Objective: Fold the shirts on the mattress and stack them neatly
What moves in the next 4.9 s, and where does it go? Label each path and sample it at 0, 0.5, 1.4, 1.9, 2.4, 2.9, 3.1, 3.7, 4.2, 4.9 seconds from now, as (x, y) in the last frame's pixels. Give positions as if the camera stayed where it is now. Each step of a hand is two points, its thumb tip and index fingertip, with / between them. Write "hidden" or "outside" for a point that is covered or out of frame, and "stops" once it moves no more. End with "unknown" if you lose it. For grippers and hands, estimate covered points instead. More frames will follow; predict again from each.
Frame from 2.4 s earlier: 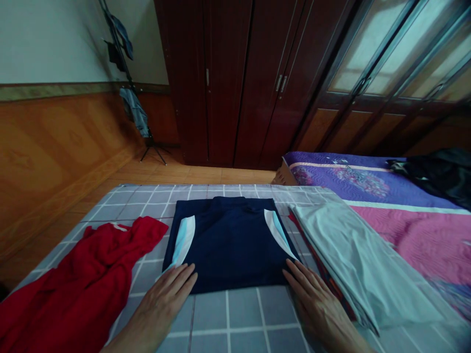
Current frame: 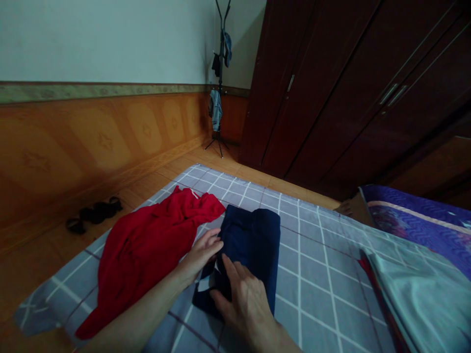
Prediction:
navy blue shirt: (249, 255) (248, 262) (250, 259) (248, 256) (244, 255) (252, 267) (256, 268) (253, 254) (246, 268) (243, 267)
left hand: (223, 240)/(223, 230) (225, 253)/(230, 231) (236, 220)/(239, 219) (237, 216)/(241, 213) (227, 207)/(228, 207) (253, 225)/(251, 213) (260, 212)/(256, 204) (248, 209)/(246, 201) (257, 215)/(255, 205) (256, 217)/(252, 205)
right hand: (218, 293)/(220, 258) (236, 306)/(225, 307) (197, 347)/(198, 291) (201, 304)/(199, 290) (203, 313)/(195, 293) outside/(199, 297) (203, 349)/(201, 300) (236, 275)/(232, 255) (254, 241)/(261, 222) (247, 302)/(248, 260)

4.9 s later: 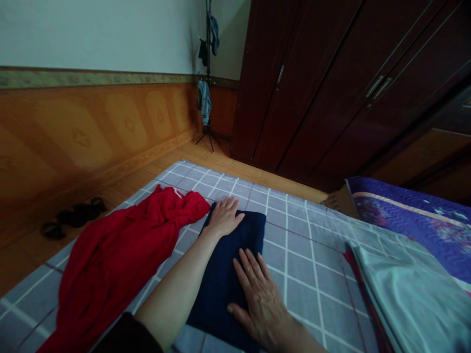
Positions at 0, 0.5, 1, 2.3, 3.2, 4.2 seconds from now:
navy blue shirt: (227, 270) (233, 256) (224, 264) (234, 275) (231, 278) (331, 349)
left hand: (243, 214)/(239, 202) (243, 214)/(239, 202) (243, 214)/(238, 202) (242, 212)/(240, 205) (251, 225)/(250, 217) (299, 254)/(288, 242)
right hand: (231, 306)/(232, 262) (209, 314)/(214, 267) (217, 300)/(225, 261) (266, 345)/(261, 307) (265, 323)/(270, 329) outside

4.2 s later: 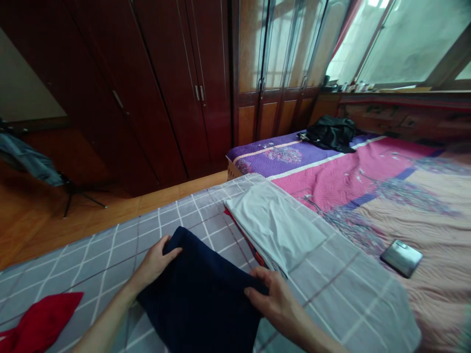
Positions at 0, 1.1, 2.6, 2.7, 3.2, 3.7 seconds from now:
navy blue shirt: (200, 297) (283, 223) (281, 220) (281, 221) (280, 212) (280, 220)
left hand: (182, 246)/(177, 243) (260, 194)/(255, 188) (256, 217)/(245, 212) (258, 218)/(248, 213) (273, 224)/(266, 223) (264, 226)/(256, 223)
right hand: (247, 292)/(247, 294) (313, 225)/(311, 223) (308, 229)/(317, 214) (306, 234)/(311, 216) (298, 236)/(295, 243) (306, 242)/(302, 242)

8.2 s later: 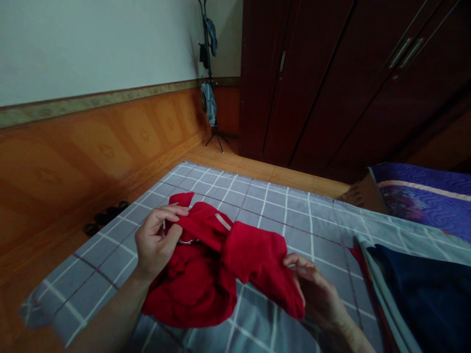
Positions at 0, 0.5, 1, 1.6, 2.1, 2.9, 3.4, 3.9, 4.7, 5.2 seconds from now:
red printed T-shirt: (213, 263) (209, 276) (218, 283) (216, 291) (286, 279) (271, 272) (329, 310) outside hidden hidden
left hand: (179, 220)/(176, 221) (185, 239)/(189, 241) (170, 260)/(176, 260) (179, 264)/(196, 245) (257, 256)/(269, 252) (207, 252)/(216, 249) (198, 261)/(205, 259) outside/(287, 288) outside/(357, 320) (290, 302)/(300, 285)
right hand: (294, 264)/(283, 264) (277, 268)/(272, 270) unknown

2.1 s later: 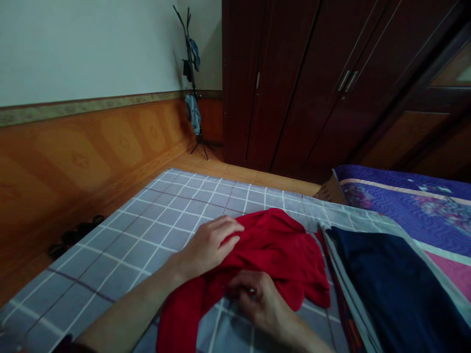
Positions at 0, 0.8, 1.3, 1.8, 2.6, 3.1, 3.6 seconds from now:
red printed T-shirt: (261, 255) (249, 250) (279, 253) (341, 277) (400, 310) outside (284, 250)
left hand: (238, 239)/(247, 234) (196, 234)/(203, 232) (189, 236)/(194, 234) (259, 329)/(261, 261) outside/(299, 262) (259, 262)/(265, 248) (184, 132)/(190, 135)
right hand: (244, 298)/(227, 293) (256, 278)/(251, 246) (436, 256)/(409, 230) (450, 222)/(404, 214) unknown

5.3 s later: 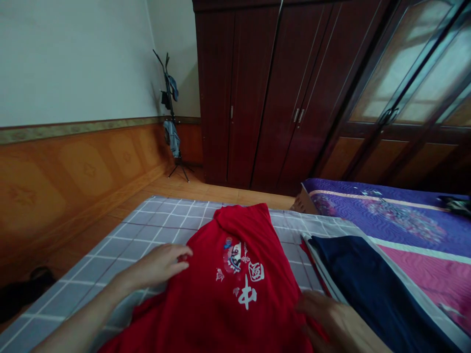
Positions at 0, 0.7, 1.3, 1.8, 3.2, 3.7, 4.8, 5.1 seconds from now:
red printed T-shirt: (228, 289) (243, 258) (244, 258) (242, 256) (237, 254) stops
left hand: (185, 263)/(193, 260) (234, 228)/(241, 218) (231, 223)/(228, 213) (232, 220)/(237, 216) (205, 201)/(208, 202) (209, 204)/(207, 203) (203, 201)/(201, 202) (204, 202)/(201, 203)
right hand: (297, 295)/(286, 294) (275, 211)/(275, 217) (285, 213)/(285, 213) (288, 212)/(288, 213) (278, 211)/(276, 212) (272, 216)/(267, 215) (276, 215)/(275, 216) (285, 210)/(283, 211)

